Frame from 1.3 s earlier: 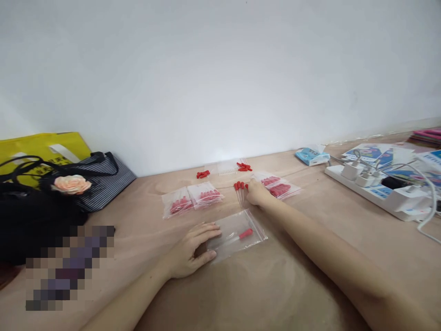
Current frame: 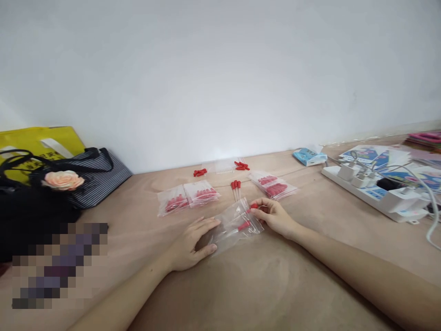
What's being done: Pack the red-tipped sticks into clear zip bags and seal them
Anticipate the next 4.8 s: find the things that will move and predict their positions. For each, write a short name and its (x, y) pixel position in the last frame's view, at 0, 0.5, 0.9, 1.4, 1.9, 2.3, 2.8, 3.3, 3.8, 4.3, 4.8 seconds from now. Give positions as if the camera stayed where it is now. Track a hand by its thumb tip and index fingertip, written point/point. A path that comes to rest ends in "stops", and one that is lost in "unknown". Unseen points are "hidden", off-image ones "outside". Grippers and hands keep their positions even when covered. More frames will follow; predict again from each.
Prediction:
red-tipped stick: (245, 215) (236, 225) stops
red-tipped stick: (239, 190) (239, 190) (239, 190) (243, 185) (264, 198) (252, 203) (233, 223) stops
red-tipped stick: (236, 191) (236, 191) (236, 191) (236, 191) (236, 191) (236, 191) (236, 191) (236, 192) (255, 187) (258, 197) (238, 214)
right hand: (250, 210)/(251, 208) (245, 218)/(239, 219) (247, 192)/(245, 194) (244, 178)/(244, 178) (273, 183)/(273, 183) (261, 191)/(266, 192) (245, 214)/(245, 220) (234, 185)/(236, 187) (258, 172)/(259, 170) (266, 184)/(269, 186) (246, 208)/(249, 207)

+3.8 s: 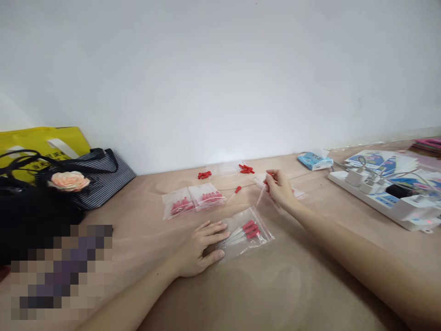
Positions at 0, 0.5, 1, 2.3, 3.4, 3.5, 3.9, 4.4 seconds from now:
red-tipped stick: (263, 191) (267, 202) (247, 219) (241, 227) stops
red-tipped stick: (234, 195) (234, 195) (234, 195) (234, 193) (270, 200) (267, 201) (248, 217) (240, 221)
left hand: (223, 254)/(231, 235) (223, 253)/(232, 233) (223, 252)/(229, 226) (222, 253)/(231, 233) (222, 251)/(230, 230) (220, 251)/(228, 226) stops
right hand: (265, 176)/(265, 174) (274, 188)/(276, 190) (254, 213)/(256, 211) (239, 192)/(238, 190) (276, 188)/(278, 192) (270, 190)/(274, 194) (252, 208)/(258, 209) (247, 213)/(247, 211)

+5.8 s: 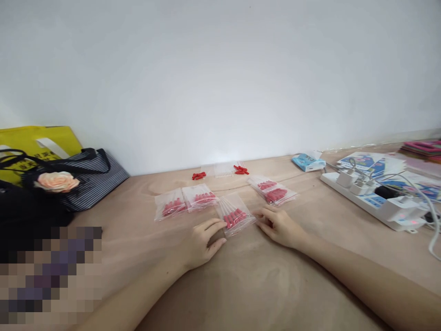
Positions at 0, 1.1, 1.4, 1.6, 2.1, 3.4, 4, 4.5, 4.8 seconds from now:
clear zip bag: (234, 213) (236, 201) (236, 202) (233, 201) (245, 194) (234, 202) (232, 202) (236, 197) (233, 191)
left hand: (223, 238)/(230, 226) (226, 214)/(226, 217) (227, 215)/(227, 218) (226, 214)/(228, 216) (222, 212)/(223, 215) (228, 216)/(231, 217) (223, 214)/(226, 215) (215, 209)/(216, 201) (199, 205)/(203, 204)
right hand: (258, 222)/(253, 219) (253, 210)/(256, 214) (246, 211)/(249, 212) (233, 214)/(233, 213) (247, 205)/(248, 207) (243, 212)/(242, 211) (260, 203)/(257, 205) (243, 202)/(245, 207) (242, 199)/(243, 201)

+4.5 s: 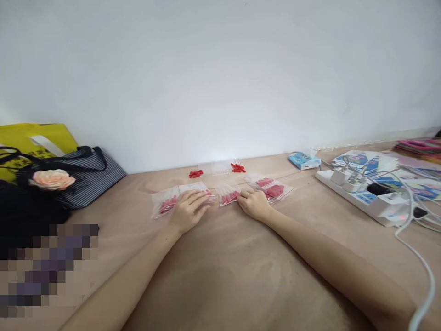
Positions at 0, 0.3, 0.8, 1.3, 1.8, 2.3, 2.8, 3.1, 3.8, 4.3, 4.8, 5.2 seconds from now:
zip bag of red-tipped sticks: (196, 192) (197, 194) (220, 215) (226, 216) (230, 215) (230, 213) (226, 214) (225, 214) (232, 212) (234, 213) (241, 204) (243, 173)
left hand: (210, 206)/(211, 198) (195, 203)/(199, 202) (213, 227)/(216, 229) (218, 229)/(221, 231) (217, 229)/(220, 231) (219, 226)/(222, 228) (229, 229)/(233, 230) (229, 229)/(232, 231) (220, 221)/(220, 223) (219, 224)/(221, 227) (205, 209)/(206, 203) (196, 203)/(201, 199)
right hand: (239, 200)/(241, 204) (238, 196)/(239, 199) (239, 222)/(237, 218) (243, 232)/(241, 229) (247, 229)/(248, 230) (247, 224)/(252, 229) (238, 229)/(241, 232) (235, 229)/(238, 232) (246, 224)/(246, 227) (242, 224)/(240, 223) (253, 205)/(248, 209) (255, 173)/(254, 177)

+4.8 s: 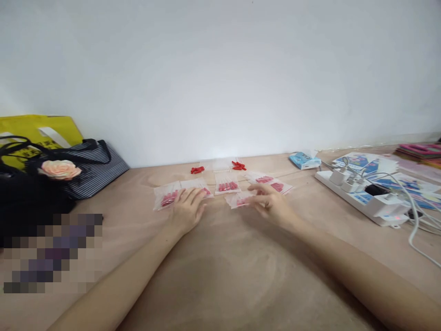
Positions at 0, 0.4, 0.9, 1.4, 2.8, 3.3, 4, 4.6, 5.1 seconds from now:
zip bag of red-tipped sticks: (240, 199) (243, 169) (239, 181) stops
zip bag of red-tipped sticks: (196, 189) (197, 191) (203, 202) (217, 208) (215, 208) (210, 209) (212, 207) (211, 211) (197, 206)
left hand: (205, 204)/(207, 198) (196, 198)/(201, 194) (195, 213)/(206, 208) (212, 222)/(222, 216) (210, 220)/(214, 217) (217, 222)/(221, 223) (208, 215)/(213, 215) (195, 208)/(199, 207) (197, 213)/(196, 205)
right hand: (251, 201)/(246, 205) (255, 170)/(253, 174) (239, 190)/(237, 190) (229, 225)/(227, 220) (230, 217)/(235, 221) (224, 220)/(228, 223) (228, 216)/(231, 220) (231, 217)/(233, 224) (226, 224)/(223, 222)

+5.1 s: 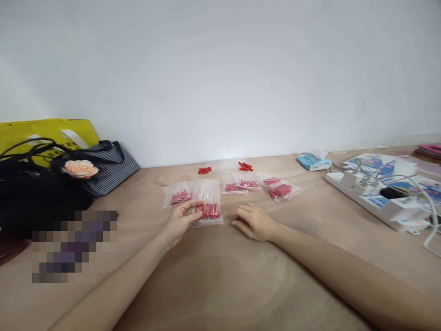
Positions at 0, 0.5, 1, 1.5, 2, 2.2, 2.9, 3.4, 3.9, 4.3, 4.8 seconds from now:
zip bag of red-tipped sticks: (207, 204) (220, 184) (215, 187) stops
zip bag of red-tipped sticks: (194, 188) (195, 189) (195, 190) (202, 224) (232, 215) (232, 214) (232, 210) (231, 209) (228, 206) (230, 208) (232, 207)
left hand: (206, 211)/(205, 203) (216, 183)/(214, 178) (191, 198)/(195, 198) (194, 236)/(200, 235) (232, 239)/(233, 225) (220, 236)/(223, 229) (217, 221)/(221, 220) (218, 221)/(224, 222) (219, 221)/(226, 221) (217, 220)/(225, 222) (217, 218)/(219, 213)
right hand: (234, 223)/(232, 221) (235, 221)/(232, 219) (235, 222)/(232, 222) (234, 230)/(232, 224) (249, 234)/(244, 225) (249, 229)/(246, 226) (248, 218)/(247, 219) (248, 217)/(248, 217) (225, 219)/(228, 222) (238, 219)/(240, 221) (251, 211)/(252, 215)

